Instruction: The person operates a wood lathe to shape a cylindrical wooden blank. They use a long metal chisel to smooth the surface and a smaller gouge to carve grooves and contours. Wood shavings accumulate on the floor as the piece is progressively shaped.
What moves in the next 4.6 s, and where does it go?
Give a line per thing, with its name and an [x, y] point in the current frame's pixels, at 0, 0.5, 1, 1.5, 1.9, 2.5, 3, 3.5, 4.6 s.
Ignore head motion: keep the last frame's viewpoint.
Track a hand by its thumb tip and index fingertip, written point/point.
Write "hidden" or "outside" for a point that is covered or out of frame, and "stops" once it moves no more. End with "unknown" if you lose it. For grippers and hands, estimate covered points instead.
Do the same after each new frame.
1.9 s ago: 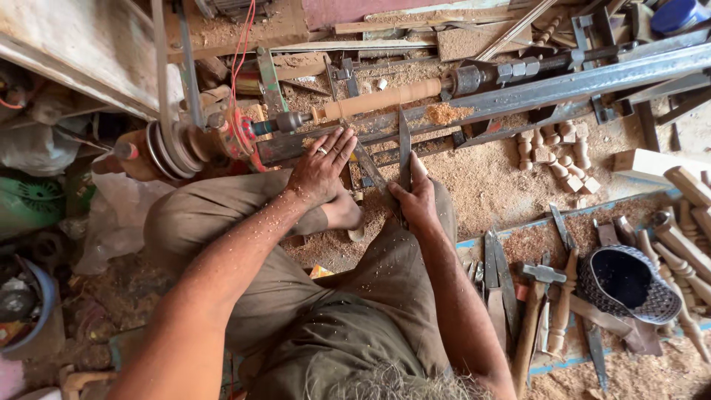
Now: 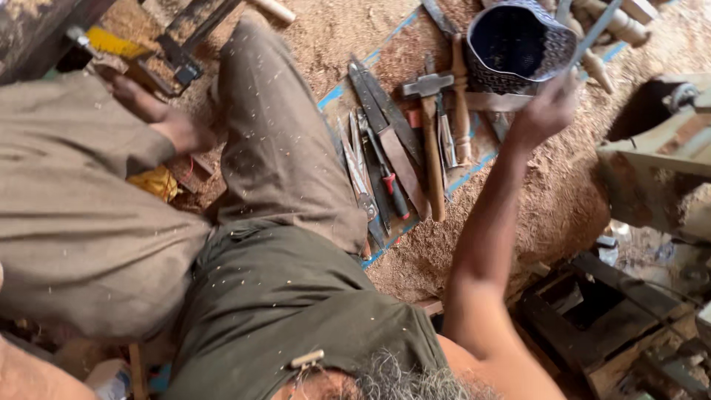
large metal divider caliper: [592, 37] outside stops
long flat metal chisel: [342, 167] [342, 167] [342, 167] [342, 167] [342, 169] [209, 102] [121, 85] [117, 78] [128, 74]
left hand: [88, 188]/[65, 134] [81, 184]/[56, 133] [70, 170]/[55, 123] [149, 119]/[141, 86] [118, 65]/[123, 35] [144, 55]/[129, 18] [77, 42]/[82, 3] [71, 27]/outside [63, 21]/outside
right hand: [557, 72]/[563, 66] [416, 171]/[424, 162] [362, 224]/[384, 200] [405, 196]/[406, 197] [365, 222]/[375, 212] [312, 162]/[312, 112] [249, 161]/[246, 110] [244, 159]/[241, 107] [244, 151]/[244, 105]

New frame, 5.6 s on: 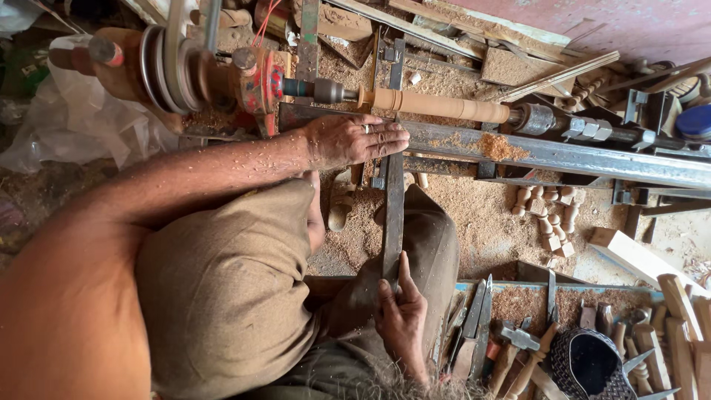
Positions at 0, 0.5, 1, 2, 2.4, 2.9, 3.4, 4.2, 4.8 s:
long flat metal chisel: [393, 209] [395, 208] [406, 207] [396, 210] [392, 210] [382, 207] [391, 209] [406, 207] [410, 208]
right hand: [382, 283]/[402, 253] [382, 281]/[402, 251] [405, 281]/[421, 249] [396, 280]/[413, 249] [392, 280]/[406, 249] [372, 280]/[392, 250] [378, 279]/[399, 252] [403, 280]/[421, 250] [410, 276]/[426, 244]

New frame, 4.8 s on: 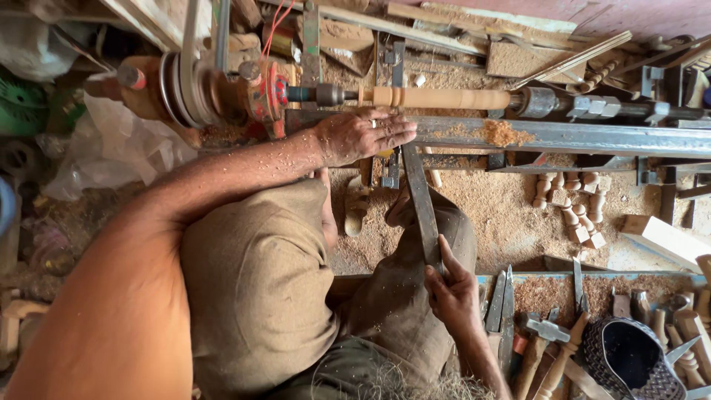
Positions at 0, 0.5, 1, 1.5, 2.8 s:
right hand: [427, 271]/[441, 238] [419, 270]/[434, 240] [413, 271]/[429, 241] [442, 268]/[451, 236] [413, 275]/[430, 245]

